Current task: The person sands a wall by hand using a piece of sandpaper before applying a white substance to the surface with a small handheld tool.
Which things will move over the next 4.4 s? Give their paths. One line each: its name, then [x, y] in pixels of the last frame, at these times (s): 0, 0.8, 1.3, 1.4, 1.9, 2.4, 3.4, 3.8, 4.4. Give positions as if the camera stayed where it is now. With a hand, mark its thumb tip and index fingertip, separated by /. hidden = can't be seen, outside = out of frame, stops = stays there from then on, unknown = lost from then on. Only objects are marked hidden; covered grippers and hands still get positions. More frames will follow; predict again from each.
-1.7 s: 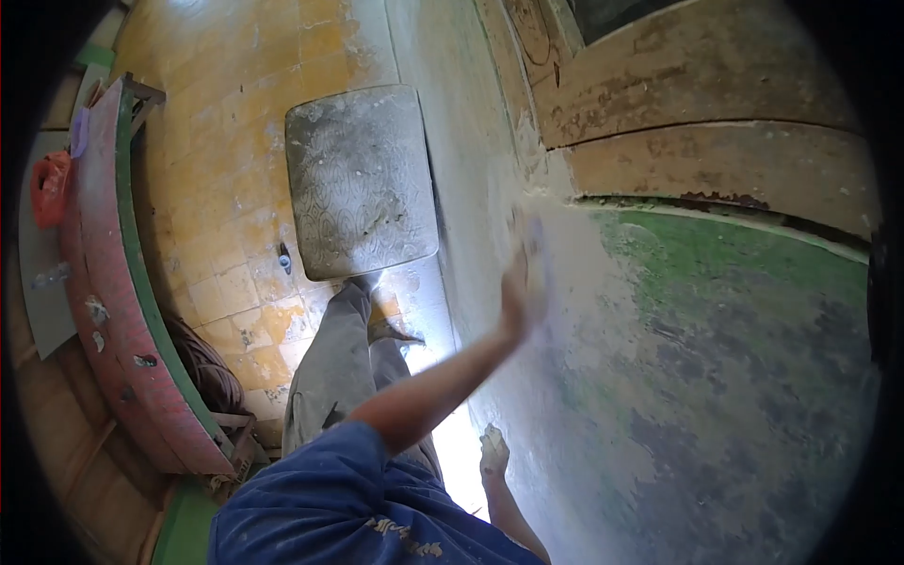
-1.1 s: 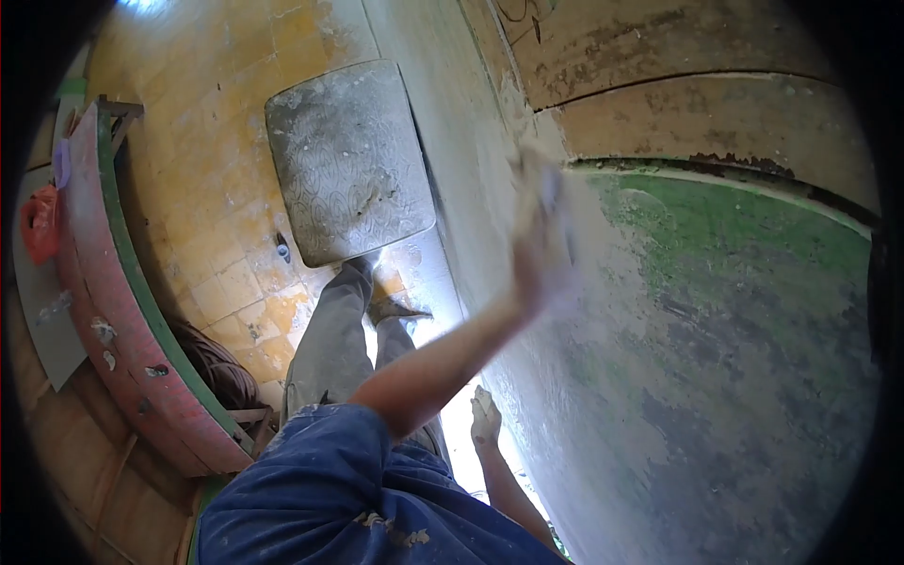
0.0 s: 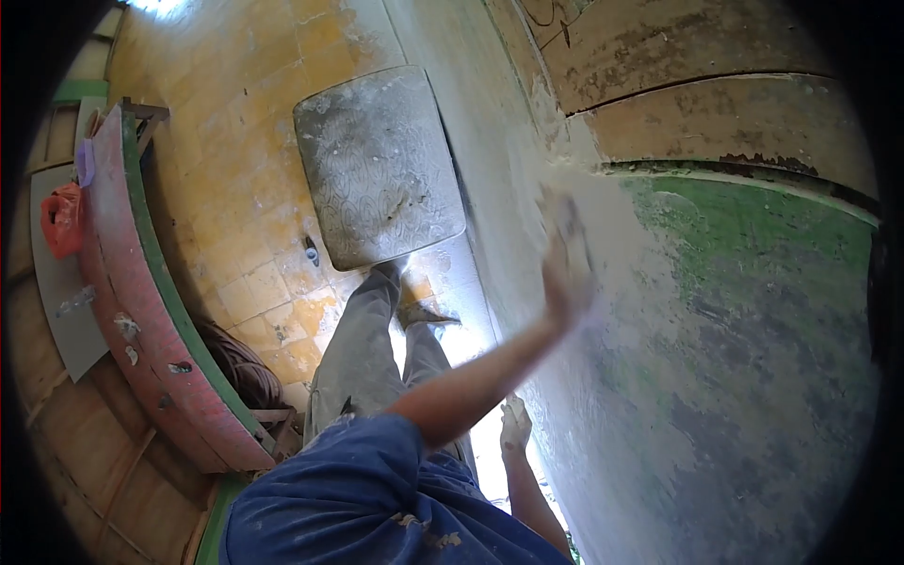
pale sandpaper sheet: [572, 230] [580, 266] [573, 230] [540, 174] [572, 194] [568, 275] [538, 213] [522, 176] [562, 224]
small folded sandpaper piece: [514, 408] [505, 415] [490, 416] [487, 414] [491, 413] [492, 417] [495, 412] [500, 404] [506, 410]
left hand: [572, 223]/[567, 194] [576, 248]/[565, 206] [575, 243]/[564, 201] [564, 198]/[550, 157] [588, 226]/[567, 182] [567, 281]/[563, 246] [542, 246]/[551, 210] [531, 170]/[521, 154] [566, 220]/[557, 190]
right hand: [507, 404]/[510, 394] [499, 414]/[501, 402] [485, 415]/[488, 403] [483, 417]/[486, 405] [486, 416]/[488, 404] [486, 419]/[488, 408] [487, 408]/[490, 399] [493, 403]/[498, 392] [500, 411]/[503, 399]

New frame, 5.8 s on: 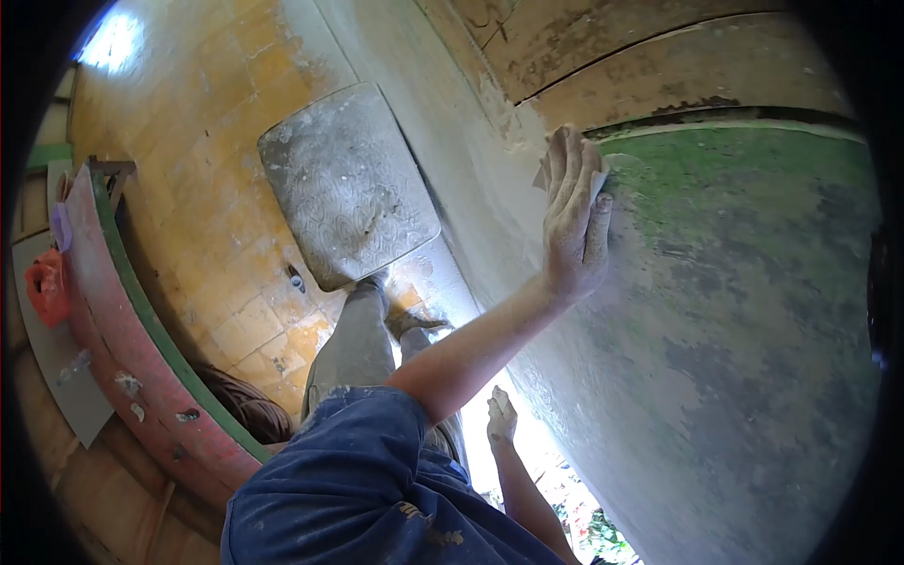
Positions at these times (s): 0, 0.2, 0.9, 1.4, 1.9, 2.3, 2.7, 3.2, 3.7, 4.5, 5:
pale sandpaper sheet: [572, 172] [593, 269] [767, 469] [653, 485] [676, 547] outside [688, 554] [685, 564] outside outside [660, 564]
small folded sandpaper piece: [499, 398] [496, 410] [558, 442] outside outside outside outside outside outside outside outside
left hand: [607, 197]/[594, 142] [598, 280]/[600, 238] [736, 482]/[780, 475] [657, 498]/[677, 461] [692, 547]/[718, 521] outside/[714, 561] outside/[723, 545] outside/[710, 552] outside/[702, 557] outside/[686, 556] outside/[685, 552]
right hand: [492, 402]/[494, 391] [490, 409]/[493, 397] [547, 442]/[566, 422] outside outside outside outside outside outside outside outside

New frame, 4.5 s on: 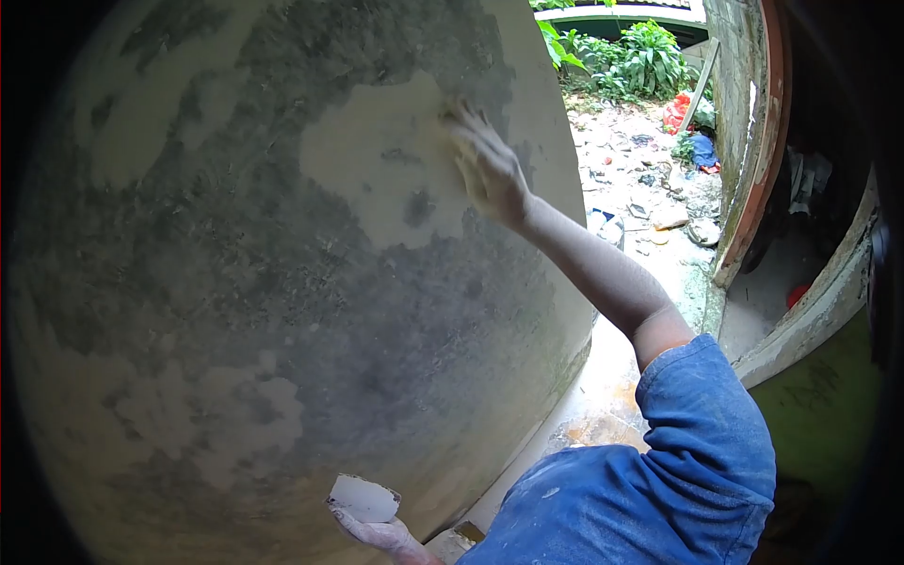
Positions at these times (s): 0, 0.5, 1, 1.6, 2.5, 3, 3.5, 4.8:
pale sandpaper sheet: [364, 499] [371, 499] [376, 495] [379, 493] [390, 560] [409, 559] [452, 503] [537, 434]
small folded sandpaper piece: [456, 124] [448, 200] [465, 174] [458, 143] [450, 214] [450, 151] [545, 159] [576, 191]
left hand: [332, 510]/[343, 486] [336, 512]/[345, 485] [344, 507]/[352, 483] [346, 503]/[356, 480] outside/[362, 549] outside/[387, 550] [418, 522]/[424, 494] [505, 447]/[511, 422]
right hand: [452, 154]/[447, 122] [456, 221]/[437, 202] [468, 198]/[453, 179] [455, 167]/[444, 143] [460, 227]/[439, 212] [449, 169]/[425, 153] [541, 164]/[537, 139] [583, 196]/[580, 186]

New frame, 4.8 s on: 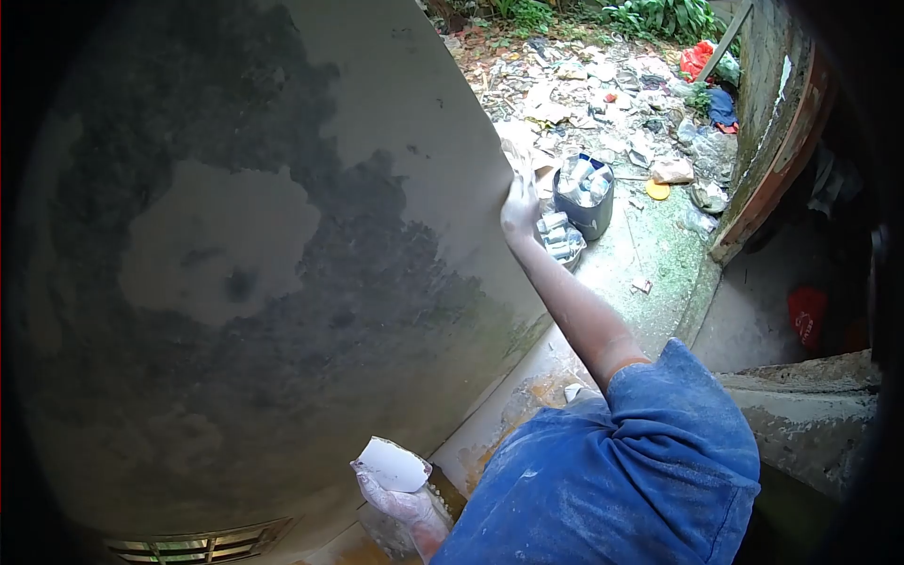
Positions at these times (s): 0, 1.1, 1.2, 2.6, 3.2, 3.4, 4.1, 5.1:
pale sandpaper sheet: [394, 465] [398, 452] [397, 450] [408, 448] [399, 457] [404, 448] [414, 451] [377, 463]
small folded sandpaper piece: [513, 167] [482, 94] [486, 98] [473, 176] outside hidden hidden [277, 199]
left hand: [356, 475]/[374, 448] [363, 463]/[377, 436] [363, 460]/[378, 433] [373, 459]/[386, 434] [367, 468]/[378, 445] [369, 458]/[380, 435] [381, 463]/[389, 442] [351, 469]/[358, 456]
right hand: [519, 175]/[521, 160] [488, 98]/[477, 100] [486, 105]/[475, 114] [475, 195]/[470, 162] unknown

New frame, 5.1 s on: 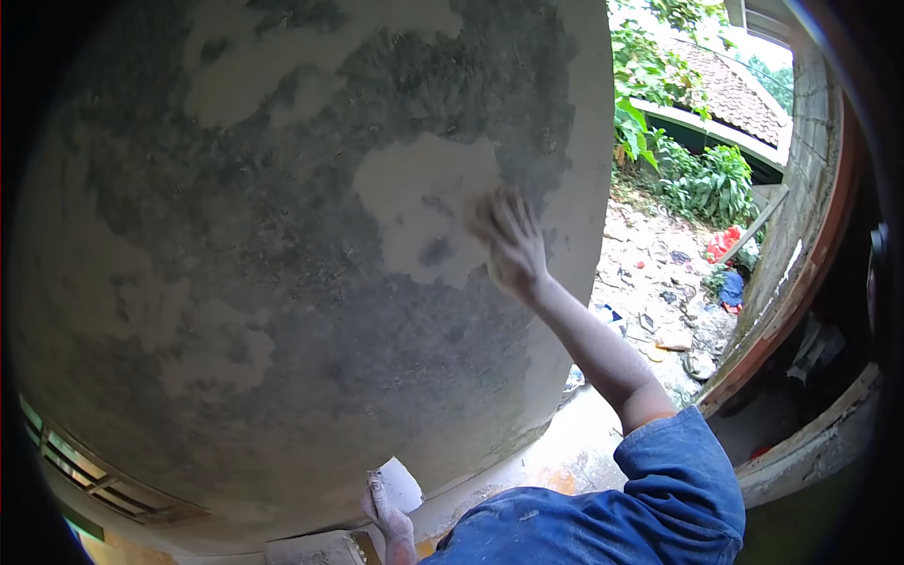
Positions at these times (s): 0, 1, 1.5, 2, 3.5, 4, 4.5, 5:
pale sandpaper sheet: [400, 484] [349, 483] [354, 486] [348, 488] [358, 475] stops
small folded sandpaper piece: [490, 216] [488, 184] [498, 197] [486, 247] [492, 202] [497, 212] [476, 228] [477, 252]
left hand: [370, 482]/[380, 472] [325, 473]/[339, 469] [328, 475]/[343, 472] [320, 479]/[335, 473] [332, 465]/[346, 461] [323, 470]/[337, 465] [319, 465]/[335, 457] [324, 463]/[341, 454]
right hand: [481, 240]/[473, 210] [475, 207]/[485, 170] [494, 212]/[502, 179] [483, 264]/[484, 235] [484, 236]/[479, 207] [498, 238]/[490, 213] [483, 253]/[480, 229] [488, 273]/[483, 252]

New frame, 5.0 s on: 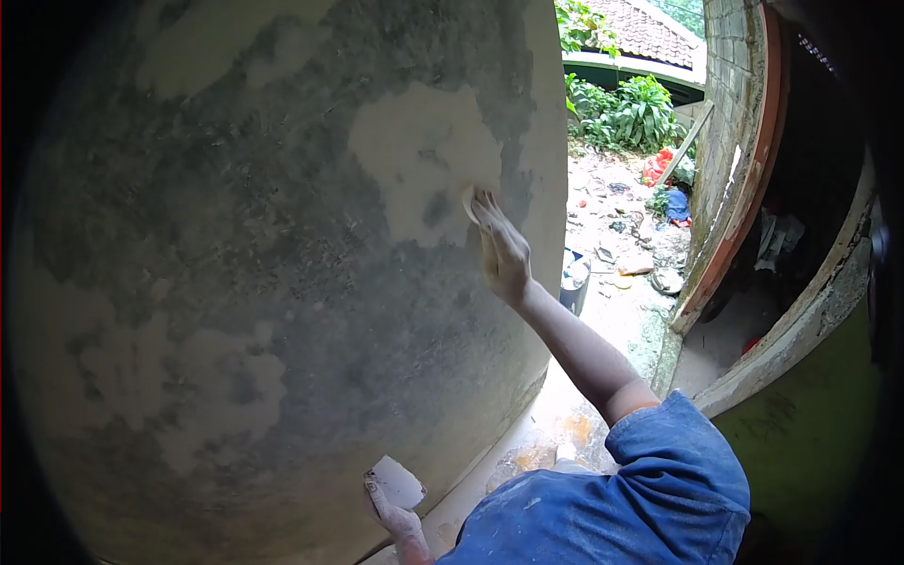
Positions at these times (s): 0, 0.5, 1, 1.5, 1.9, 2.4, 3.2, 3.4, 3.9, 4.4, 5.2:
pale sandpaper sheet: [398, 483] [397, 482] [399, 479] [402, 477] [403, 475] [406, 480] [408, 484] [409, 486] [402, 502] stops
small folded sandpaper piece: [472, 203] [475, 158] [484, 170] [485, 146] [484, 150] [490, 139] [442, 107] [372, 183] [421, 116] [381, 151] [444, 111]
left hand: [367, 484]/[377, 467] [364, 484]/[375, 470] [369, 481]/[379, 466] [370, 479]/[380, 462] [371, 475]/[383, 458] [375, 479]/[385, 466] [378, 486]/[387, 476] [377, 490]/[387, 479] [371, 504]/[381, 493] stops
right hand: [488, 222]/[479, 201] [477, 179]/[476, 157] [483, 188]/[477, 162] [490, 164]/[481, 138] [488, 170]/[476, 147] [493, 159]/[487, 133] [437, 132]/[435, 94] [384, 184]/[369, 153] [407, 146]/[395, 119] [399, 171]/[370, 153] [437, 123]/[424, 95]

